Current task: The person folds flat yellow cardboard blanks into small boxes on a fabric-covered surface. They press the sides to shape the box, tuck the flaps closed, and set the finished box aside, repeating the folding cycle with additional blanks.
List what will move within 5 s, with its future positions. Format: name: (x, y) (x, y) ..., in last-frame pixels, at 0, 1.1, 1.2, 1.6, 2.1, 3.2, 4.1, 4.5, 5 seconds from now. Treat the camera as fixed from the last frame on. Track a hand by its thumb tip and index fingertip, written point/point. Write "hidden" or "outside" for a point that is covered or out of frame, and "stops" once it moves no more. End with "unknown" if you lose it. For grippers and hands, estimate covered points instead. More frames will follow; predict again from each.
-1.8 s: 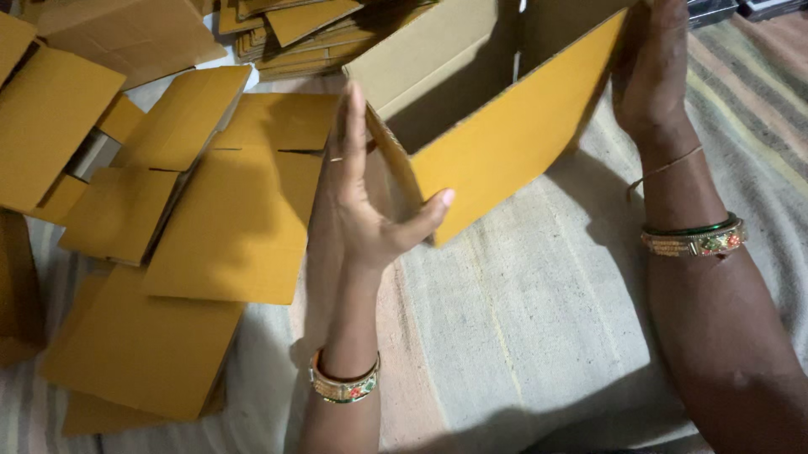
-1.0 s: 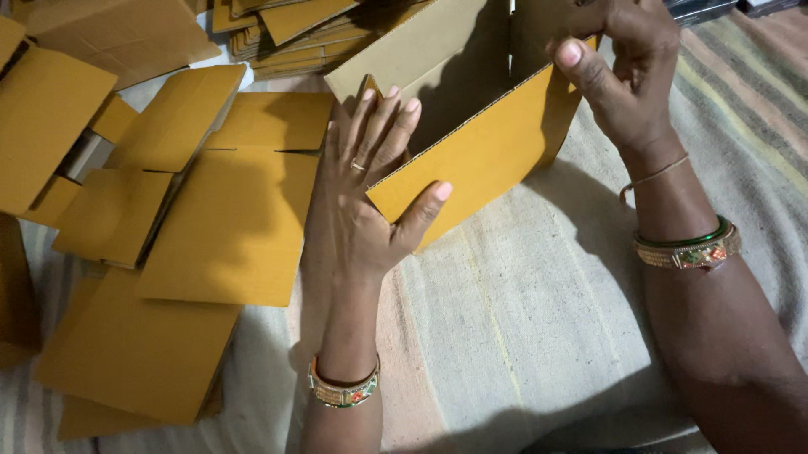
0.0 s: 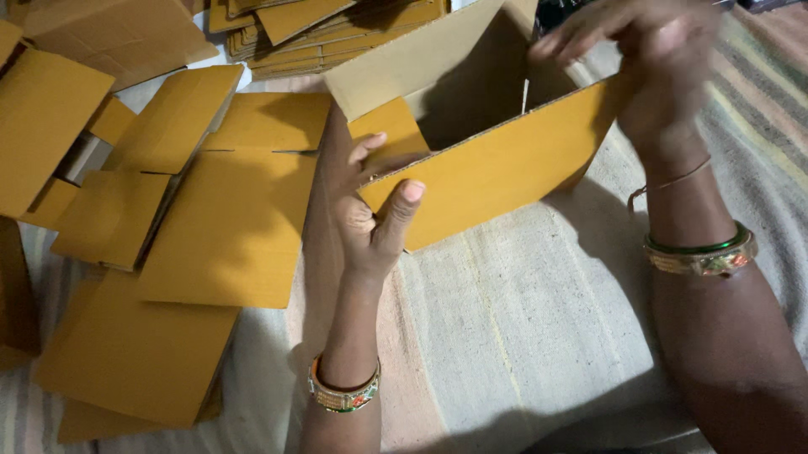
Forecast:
left hand: (423, 186)/(419, 162) (358, 154)/(358, 149) (365, 151)/(350, 137) (370, 166)/(352, 92) (380, 177)/(347, 93) (368, 133)/(372, 120) (389, 150)/(373, 132) (415, 144)/(379, 109) (410, 143)/(382, 113)
right hand: (649, 55)/(573, 76) (553, 38)/(571, 60) (539, 51)/(550, 50) (539, 67)/(542, 1) outside (540, 72)/(510, 57) (530, 92)/(532, 70) (429, 154)/(437, 133) (436, 159)/(433, 134)

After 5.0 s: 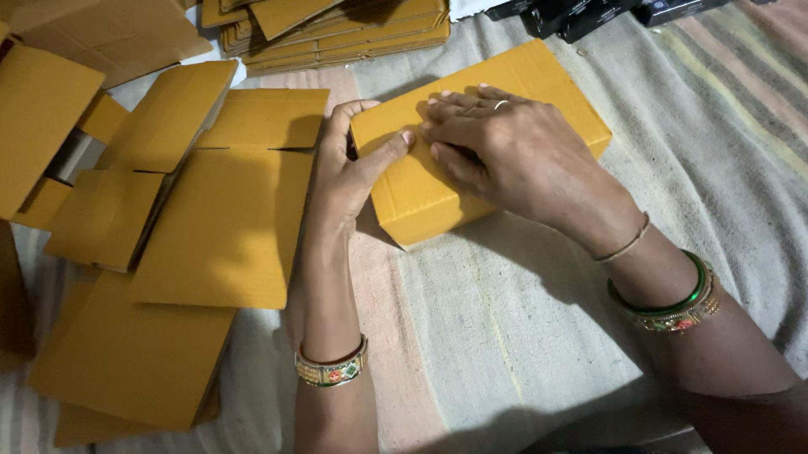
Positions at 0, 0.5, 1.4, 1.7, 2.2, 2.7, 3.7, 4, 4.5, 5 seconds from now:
yellow cardboard box: (477, 139) (478, 139) (476, 141) (476, 145) (482, 152) (497, 152) stops
left hand: (408, 140)/(380, 110) (397, 143)/(380, 108) (417, 146)/(411, 103) (475, 152)/(449, 92) (521, 160)/(417, 82) (461, 120)/(401, 83) (467, 123)/(436, 73) (472, 118)/(407, 73) (476, 127)/(418, 75) (407, 133)/(412, 149)
right hand: (435, 156)/(432, 130) (426, 163)/(427, 135) (451, 154)/(444, 92) (499, 126)/(506, 70) (475, 109)/(462, 71) (502, 92)/(492, 55) (472, 116)/(456, 73) (494, 85)/(482, 55) (492, 103)/(482, 72) (536, 55)/(550, 25)

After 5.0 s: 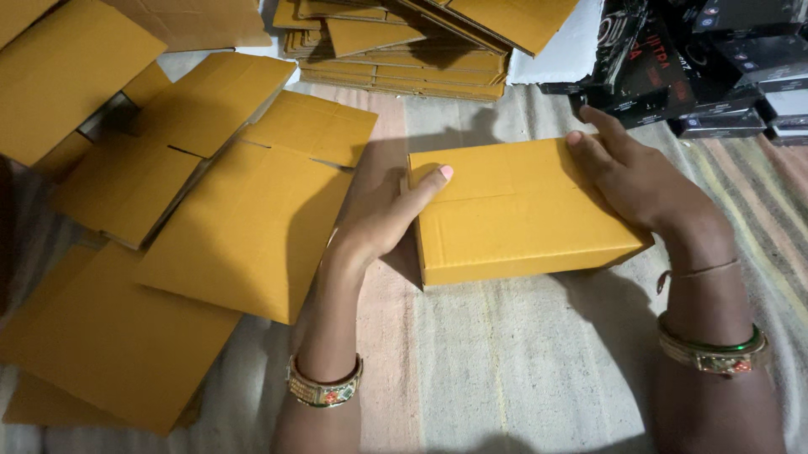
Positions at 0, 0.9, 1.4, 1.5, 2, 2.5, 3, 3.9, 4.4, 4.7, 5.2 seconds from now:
yellow cardboard box: (524, 209) (532, 196) (531, 145) (533, 151) (538, 188) (534, 192) (542, 194) (535, 201) (536, 201) (534, 202) (530, 207)
left hand: (443, 175)/(436, 187) (460, 179)/(456, 164) (505, 214)/(496, 146) (503, 224)/(500, 155) (536, 266)/(563, 234) (476, 189)/(446, 161) (496, 196)/(457, 212) (496, 189)/(481, 144) (503, 191)/(492, 163) (520, 228)/(481, 131) (508, 228)/(503, 203)
right hand: (576, 135)/(590, 109) (590, 145)/(597, 107) (632, 92)/(619, 59) (617, 98)/(609, 80) (634, 130)/(628, 134) (629, 146)/(612, 135) (640, 160)/(633, 120) (604, 154)/(580, 125) (634, 153)/(605, 164) (600, 167)/(609, 151) (578, 136)/(581, 130)

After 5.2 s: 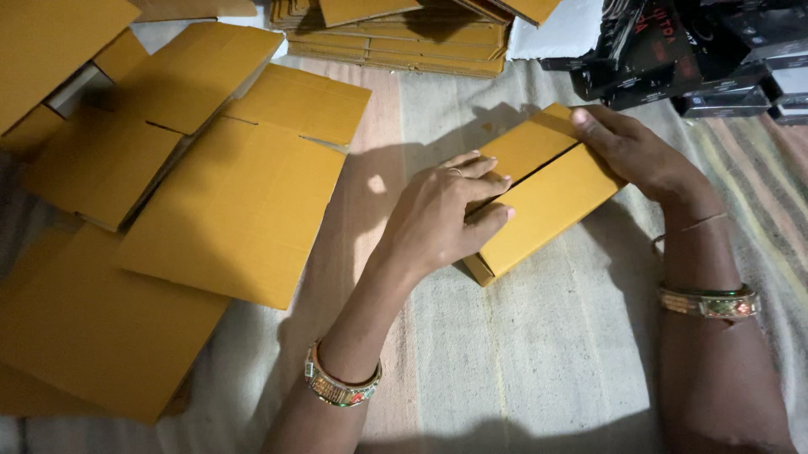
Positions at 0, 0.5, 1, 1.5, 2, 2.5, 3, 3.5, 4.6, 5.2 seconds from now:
yellow cardboard box: (528, 189) (526, 190) (531, 180) (506, 156) (509, 147) (479, 147) (464, 147) (470, 145) (494, 155) (497, 150)
left hand: (506, 210)/(501, 185) (493, 213)/(450, 170) (498, 229)/(438, 119) (470, 183)/(423, 119) (471, 163)/(396, 78) (540, 200)/(553, 71) (538, 203)/(525, 69) (457, 157)/(396, 80) (453, 158)/(443, 147) (443, 153)/(434, 141)
right hand: (578, 116)/(580, 110) (554, 128)/(577, 144) (587, 113)/(575, 129) (591, 81)/(565, 73) (609, 74)/(571, 68) (580, 83)/(555, 72) (554, 89)/(537, 84) (553, 85)/(538, 78) (523, 109)/(527, 72) (462, 111)/(458, 67)

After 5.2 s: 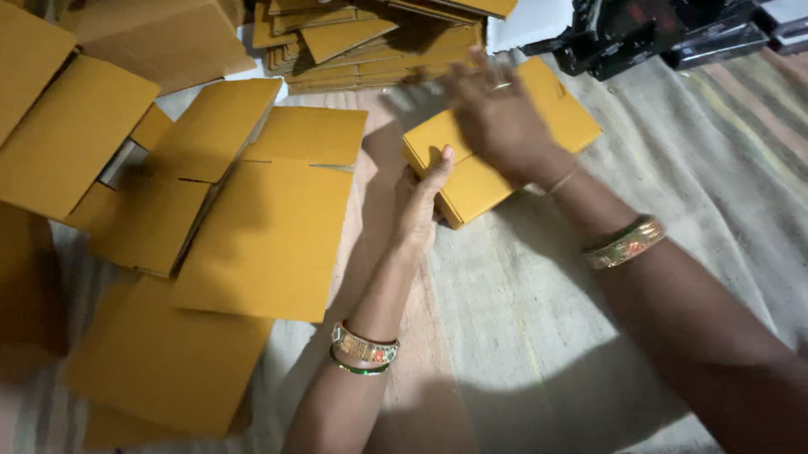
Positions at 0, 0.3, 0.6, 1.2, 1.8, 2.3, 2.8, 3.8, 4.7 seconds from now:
yellow cardboard box: (499, 141) (492, 148) (496, 146) (490, 149) (499, 155) (510, 153) (488, 150) (452, 150) (474, 149)
left hand: (446, 154)/(438, 145) (450, 157)/(441, 152) (441, 159)/(433, 150) (438, 163)/(428, 154) (471, 181)/(449, 149) (487, 190)/(457, 151) (455, 174)/(425, 135) (538, 187)/(490, 68) (437, 169)/(410, 128)
right hand: (458, 111)/(446, 71) (524, 84)/(533, 43) (440, 160)/(424, 123) (460, 135)/(448, 100) (549, 46)/(544, 61) (492, 93)/(489, 102) (563, 54)/(531, 45) (524, 60)/(509, 81) (542, 52)/(517, 66)

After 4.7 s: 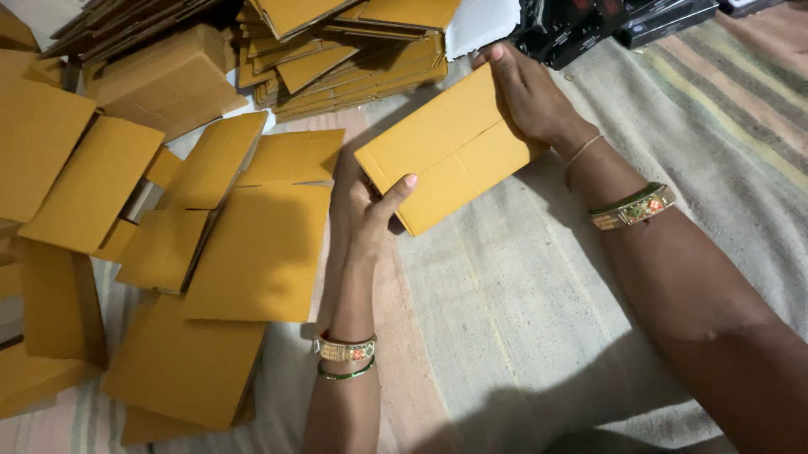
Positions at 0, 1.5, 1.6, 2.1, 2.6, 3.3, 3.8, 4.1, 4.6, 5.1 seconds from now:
yellow cardboard box: (449, 149) (466, 166) (466, 166) (466, 166) (466, 166) (464, 159) (465, 168) (462, 167) (457, 169) (455, 171)
left hand: (412, 172)/(387, 138) (396, 191)/(400, 138) (404, 191)/(402, 137) (416, 184)/(406, 136) (408, 196)/(404, 137) (411, 193)/(438, 164) (407, 247)/(400, 162) (488, 224)/(400, 165) (557, 163)/(472, 72) (548, 170)/(469, 93)
right hand: (498, 50)/(483, 66) (432, 160)/(412, 130) (421, 176)/(399, 145) (490, 108)/(482, 83) (429, 161)/(405, 137) (496, 80)/(498, 93) (492, 88)/(480, 101) (487, 91)/(479, 98) (486, 104)/(468, 88) (484, 94)/(472, 92)

